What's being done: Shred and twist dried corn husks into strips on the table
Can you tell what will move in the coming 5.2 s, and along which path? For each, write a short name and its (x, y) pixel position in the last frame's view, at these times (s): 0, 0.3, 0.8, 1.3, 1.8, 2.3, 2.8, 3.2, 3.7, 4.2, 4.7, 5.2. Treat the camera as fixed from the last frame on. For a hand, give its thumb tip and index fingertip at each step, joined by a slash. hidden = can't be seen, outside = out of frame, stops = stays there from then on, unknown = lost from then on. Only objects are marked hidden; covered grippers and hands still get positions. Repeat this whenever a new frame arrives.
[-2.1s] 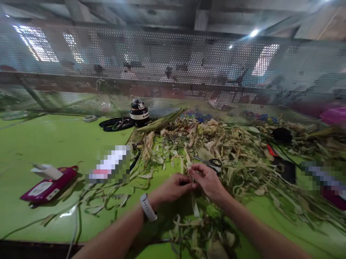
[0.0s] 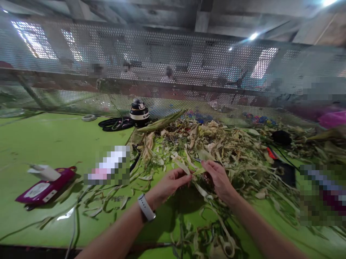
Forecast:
pale corn husk strip: (194, 176) (191, 171) (192, 174) (192, 173) (185, 169) (185, 166) (185, 168) (186, 171) (187, 171) (188, 170) stops
left hand: (194, 177)/(195, 176) (191, 172)/(192, 175) (192, 174)/(193, 175) (193, 174)/(193, 177) (186, 166)/(186, 167) (185, 165)/(185, 165) (189, 170)/(190, 170) (190, 173)/(190, 174) (189, 171)/(190, 170) (188, 174)/(191, 171) (187, 174)/(190, 171) (192, 175)/(193, 172)
right hand: (203, 162)/(206, 173) (204, 162)/(206, 172) (208, 159)/(206, 166) (203, 162)/(203, 168) (190, 175)/(193, 179) (200, 171)/(197, 166) (189, 184)/(183, 180) (192, 187)/(183, 184) (195, 177)/(191, 175) (195, 173)/(194, 174) (194, 173)/(194, 175) (192, 171)/(194, 174)

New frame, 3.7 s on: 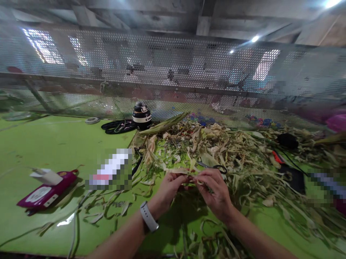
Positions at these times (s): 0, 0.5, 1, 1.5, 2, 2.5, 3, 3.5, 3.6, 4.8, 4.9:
pale corn husk strip: (190, 176) (192, 175) (191, 175) (194, 175) (190, 172) (193, 177) (197, 177) (187, 172) (187, 172) (192, 177) (192, 177)
left hand: (192, 176)/(194, 175) (192, 180)/(195, 176) (190, 179)/(193, 176) (196, 181)/(196, 177) (191, 174)/(191, 171) (191, 185)/(198, 183) (197, 182)/(196, 173) (184, 170)/(184, 165) (184, 171)/(184, 166) (192, 174)/(188, 174) (192, 175)/(188, 174)
right hand: (199, 183)/(194, 180) (199, 178)/(197, 179) (197, 178)/(197, 180) (196, 177)/(198, 179) (193, 179)/(195, 179) (198, 178)/(196, 179) (197, 175)/(199, 179) (195, 181)/(192, 176) (195, 182)/(191, 179) (197, 181)/(194, 175) (198, 178)/(195, 177)

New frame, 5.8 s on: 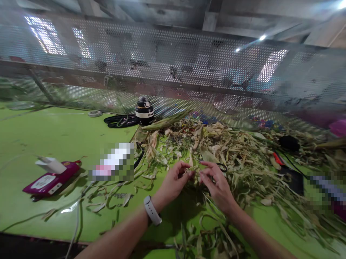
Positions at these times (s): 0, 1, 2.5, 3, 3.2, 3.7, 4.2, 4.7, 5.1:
pale corn husk strip: (195, 170) (195, 170) (199, 179) (201, 183) (202, 183) (193, 174) (198, 174) (193, 171) (191, 171)
left hand: (196, 173)/(192, 170) (193, 172)/(193, 169) (199, 179)/(198, 179) (203, 185)/(199, 191) (203, 185)/(198, 191) (194, 170)/(193, 176) (197, 175)/(190, 175) (190, 167)/(189, 166) (191, 166)/(187, 164)
right hand: (201, 174)/(197, 168) (201, 172)/(201, 164) (201, 170)/(203, 175) (202, 169)/(203, 173) (203, 168)/(205, 173) (199, 174)/(200, 181) (204, 167)/(207, 177) (201, 176)/(200, 175) (194, 180)/(196, 190)

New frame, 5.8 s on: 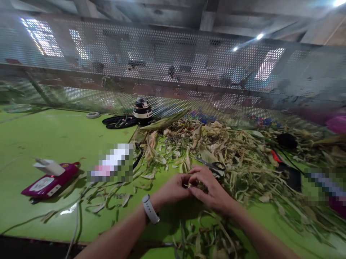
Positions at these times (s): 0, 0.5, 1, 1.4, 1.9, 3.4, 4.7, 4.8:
pale corn husk strip: (190, 185) (194, 180) (197, 188) (193, 181) (196, 175) (194, 175) (199, 179) (196, 180)
left hand: (197, 195)/(198, 192) (199, 183)/(203, 182) (204, 188)/(201, 200) (198, 176)/(196, 185) (196, 172)/(195, 182) (195, 174)/(192, 182) (200, 182)/(196, 190) (196, 177)/(194, 184)
right hand: (192, 189)/(189, 186) (195, 176)/(192, 178) (201, 169)/(199, 175) (198, 172)/(202, 182) (208, 163)/(204, 172) (201, 171)/(203, 188) (199, 167)/(202, 182) (199, 166)/(201, 181)

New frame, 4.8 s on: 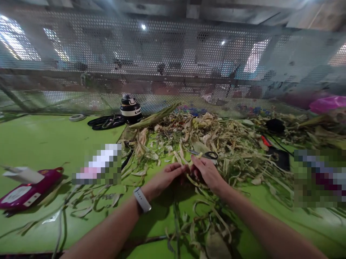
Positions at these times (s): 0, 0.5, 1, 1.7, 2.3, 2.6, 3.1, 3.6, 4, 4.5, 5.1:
pale corn husk strip: (189, 170) (181, 155) (174, 141) (178, 153) (186, 164) (185, 165) (185, 164) (185, 158) (177, 156) (179, 156) (181, 152)
loose bunch of husk scraps: (201, 229) (205, 230) (203, 156) hidden hidden hidden hidden hidden hidden hidden hidden
left hand: (188, 167)/(187, 174) (176, 147)/(179, 150) (166, 137)/(168, 139) (180, 151)/(179, 156) (189, 167)/(184, 176) (193, 175)/(190, 183) (187, 163)/(185, 174) (179, 154)/(184, 159) (176, 150)/(179, 152) (179, 156)/(179, 155) (172, 147)/(175, 148)
right hand: (191, 155)/(194, 171) (195, 216)/(184, 206) (186, 154)/(183, 154) (182, 162)/(186, 167) (187, 150)/(194, 164) (182, 160)/(181, 160) (187, 151)/(189, 159) (193, 143)/(192, 149) (182, 164)/(182, 167) (183, 167)/(183, 166) (190, 150)/(190, 156)

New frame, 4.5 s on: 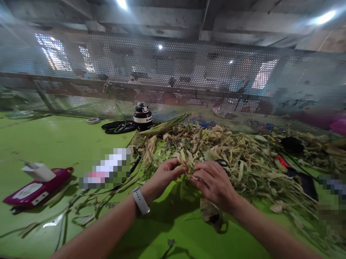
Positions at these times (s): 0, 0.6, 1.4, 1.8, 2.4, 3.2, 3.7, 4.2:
left hand: (189, 169)/(188, 167) (182, 159)/(184, 159) (191, 174)/(186, 172) (193, 180)/(194, 177) (149, 161)/(145, 151) (195, 173)/(196, 172) (189, 174)/(191, 172) (163, 187)/(168, 171)
right hand: (193, 182)/(192, 180) (201, 164)/(200, 170) (194, 180)/(189, 174) (193, 176)/(193, 178) (195, 170)/(196, 175) (196, 173)/(194, 176) (193, 173)/(193, 176) (188, 180)/(190, 184)

